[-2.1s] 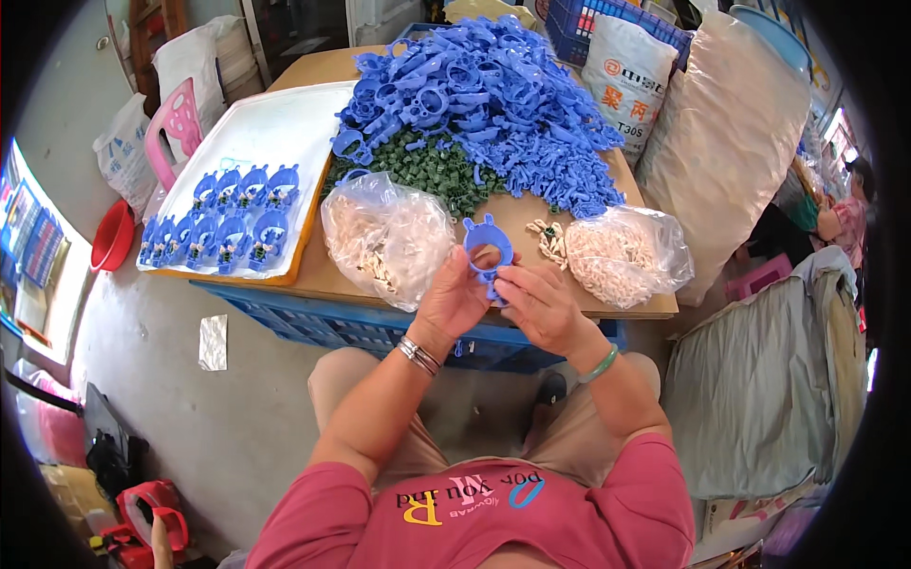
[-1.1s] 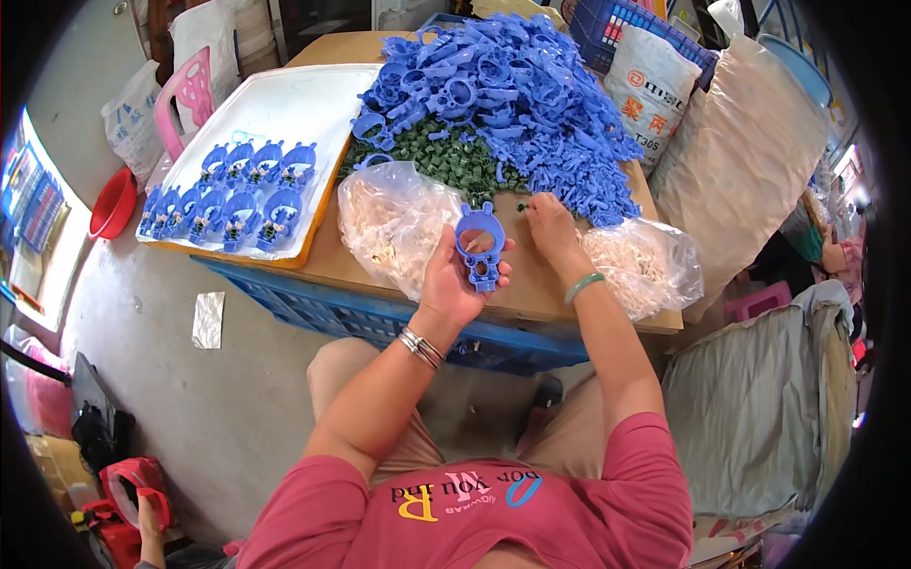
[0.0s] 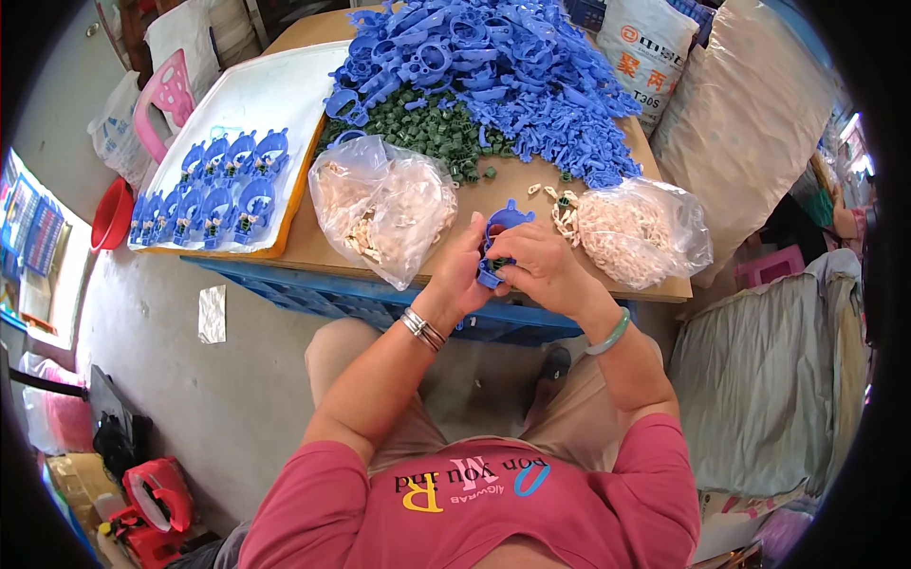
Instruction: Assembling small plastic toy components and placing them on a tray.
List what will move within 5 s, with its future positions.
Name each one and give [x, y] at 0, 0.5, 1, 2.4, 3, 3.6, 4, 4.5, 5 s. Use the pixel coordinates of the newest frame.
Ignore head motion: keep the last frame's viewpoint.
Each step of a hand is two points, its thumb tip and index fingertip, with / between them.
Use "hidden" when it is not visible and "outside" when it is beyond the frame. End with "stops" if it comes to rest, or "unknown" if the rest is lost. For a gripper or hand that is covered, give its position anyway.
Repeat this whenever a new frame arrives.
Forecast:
blue rabbit-shaped toy shell: [500, 245] [496, 239] [492, 231] [511, 213] [500, 257] [516, 237] [528, 239] stops
small dark green plastic piece: [495, 265] [492, 264] [493, 252] hidden hidden [512, 257] [530, 266] [528, 264] [520, 262]
small beige toy arm: hidden hidden hidden hidden [382, 193] [539, 241] [529, 251] stops
left hand: [476, 214]/[509, 229] [470, 214]/[504, 227] [462, 212]/[497, 219] [475, 221]/[497, 220] [488, 217]/[511, 221] [486, 221]/[520, 223] [510, 238]/[534, 227] [508, 244]/[528, 222] [515, 247]/[533, 223]
right hand: [505, 275]/[498, 258] [504, 268]/[498, 257] [502, 257]/[496, 242] [391, 233]/[385, 231] [394, 192]/[390, 188] [550, 238]/[547, 229] [541, 250]/[536, 240] [540, 252]/[535, 245] [542, 257]/[534, 246]

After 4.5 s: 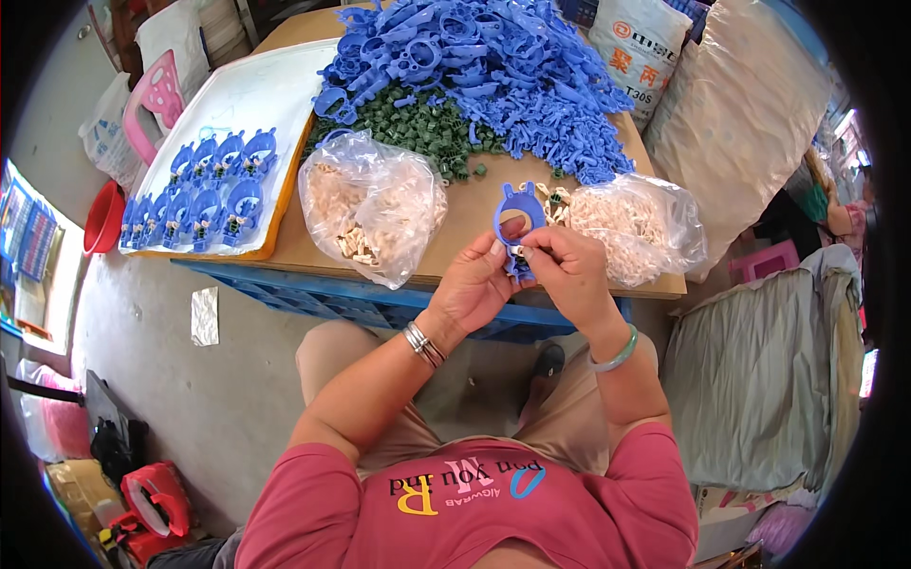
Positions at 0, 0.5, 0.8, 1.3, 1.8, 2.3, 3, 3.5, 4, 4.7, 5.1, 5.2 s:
small dark green plastic piece: [520, 263] [512, 261] [507, 260] [500, 258] [503, 257] [502, 253] [507, 250] [503, 247] [505, 246] [512, 250] stops
small beige toy arm: [517, 250] [519, 254] [518, 259] [492, 244] [496, 244] [494, 240] [496, 240] [492, 238] [494, 237] [507, 247] [509, 249] [503, 243]
small beige toy arm: hidden hidden hidden hidden hidden hidden [533, 238] [556, 234] [534, 240] [527, 241] stops
left hand: [500, 243]/[519, 220] [506, 246]/[524, 221] [501, 247]/[523, 228] [480, 232]/[508, 228] [481, 231]/[513, 226] [478, 229]/[509, 222] [480, 230]/[504, 221] [477, 227]/[499, 220] [480, 227]/[502, 219] [494, 242]/[512, 223] [496, 243]/[514, 226] [490, 238]/[508, 222]
right hand: [532, 250]/[527, 243] [534, 256]/[526, 245] [532, 263]/[528, 253] [609, 207]/[609, 200] [638, 226]/[638, 226] [656, 202]/[655, 197] [548, 244]/[542, 235] [561, 232]/[551, 222] [546, 243]/[544, 234] [541, 241]/[539, 237] stops

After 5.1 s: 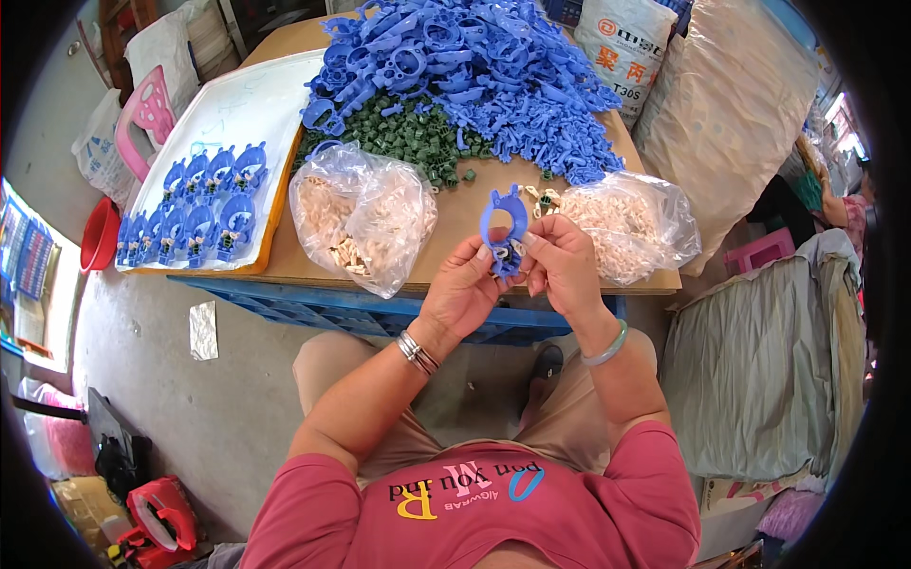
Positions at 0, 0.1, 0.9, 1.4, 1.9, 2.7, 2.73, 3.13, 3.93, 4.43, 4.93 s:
right hand: [528, 242]/[527, 240] [527, 243]/[526, 239] [522, 250]/[524, 244] [523, 249]/[524, 242] [523, 252]/[525, 244] [525, 252]/[525, 245] [525, 251]/[525, 246] [530, 251]/[532, 244] [522, 255]/[524, 247] stops

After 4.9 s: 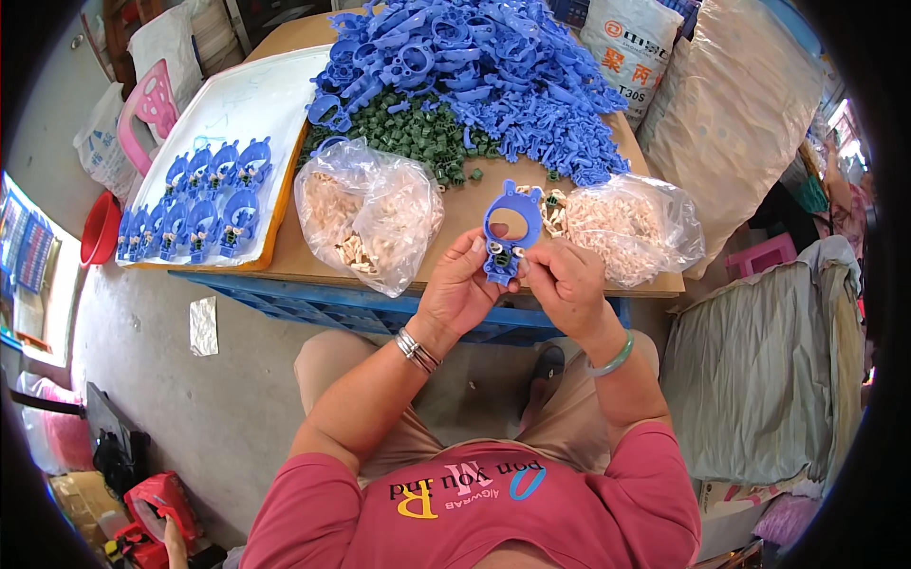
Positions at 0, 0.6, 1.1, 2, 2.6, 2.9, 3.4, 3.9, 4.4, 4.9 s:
left hand: [479, 238]/[501, 228] [480, 242]/[501, 229] [482, 243]/[499, 227] [479, 240]/[504, 226] [482, 248]/[500, 225] [481, 252]/[501, 227] [481, 260]/[499, 232] [468, 246]/[496, 226] [479, 246]/[502, 229] [484, 247]/[505, 230]
right hand: [530, 261]/[535, 258] [529, 263]/[531, 258] [529, 261]/[533, 256] [528, 255]/[531, 248] [528, 255]/[543, 220] [530, 254]/[546, 217] [532, 262]/[537, 254] [533, 267]/[538, 261] [526, 280]/[535, 266] [539, 271]/[537, 260]

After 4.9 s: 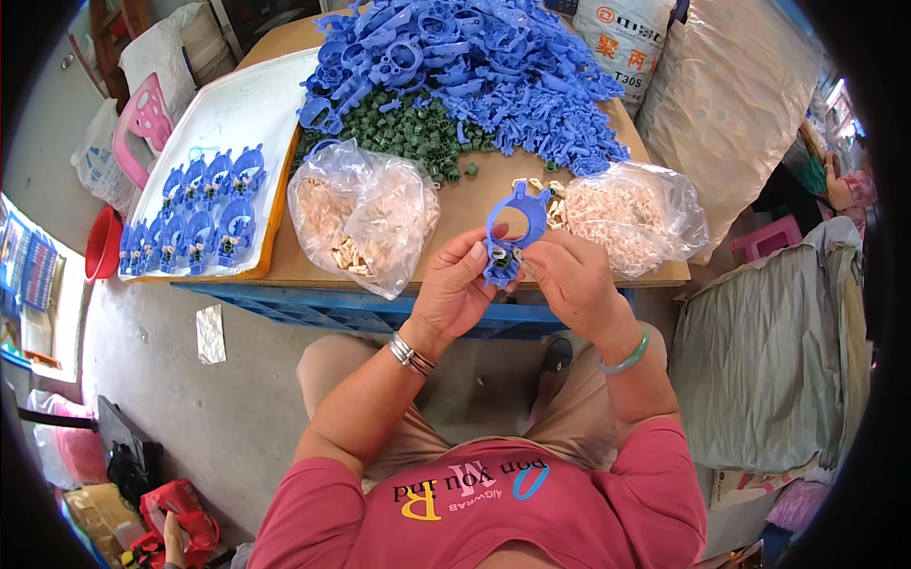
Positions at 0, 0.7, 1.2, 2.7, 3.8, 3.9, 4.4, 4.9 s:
small beige toy arm: [497, 253] [510, 263] [513, 266] [508, 265] [497, 254] [495, 253] [495, 252] [495, 241]
left hand: [479, 244]/[501, 225] [502, 274]/[506, 222] [508, 281]/[508, 227] [501, 280]/[508, 228] [489, 253]/[515, 225] [486, 251]/[517, 225] [494, 255]/[510, 233] [497, 254]/[494, 222]
right hand: [537, 266]/[534, 255] [536, 255]/[539, 248] [537, 256]/[540, 248] [533, 255]/[536, 245] [535, 259]/[526, 237] [539, 254]/[532, 227] [545, 240]/[539, 206] [547, 233]/[541, 203]

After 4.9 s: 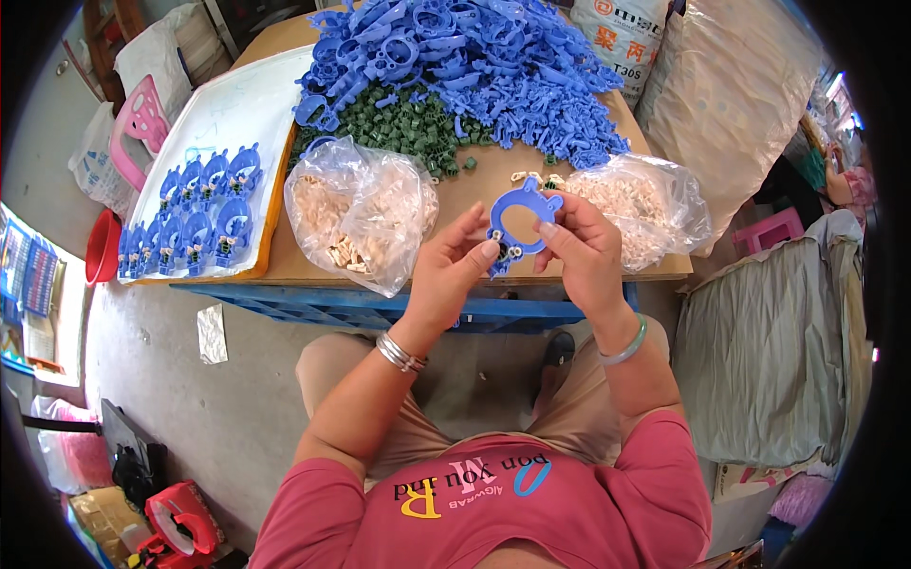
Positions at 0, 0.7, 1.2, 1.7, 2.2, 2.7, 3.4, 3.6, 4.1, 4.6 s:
blue rabbit-shaped toy shell: [518, 230] [512, 223] [480, 206] [479, 202] [484, 209] [487, 207] [490, 207] [493, 206] [486, 213] [479, 214]
small dark green plastic piece: [501, 255] [487, 235] [479, 224] [477, 218] [487, 229] stops
left hand: [497, 250]/[494, 217] [498, 251]/[502, 234] [463, 221]/[467, 219] [457, 216]/[465, 214] [470, 224]/[480, 217] [473, 223]/[481, 210] [478, 227]/[489, 213] [480, 229]/[489, 219] [470, 223]/[483, 220] [464, 221]/[477, 221]
right hand: [548, 228]/[541, 197] [537, 216]/[529, 202] [525, 128]/[521, 117] [510, 99]/[513, 97] [512, 205]/[505, 198] [510, 208]/[501, 200] [511, 214]/[507, 199] [510, 215]/[505, 201] [500, 212]/[498, 182] [494, 217]/[492, 201]

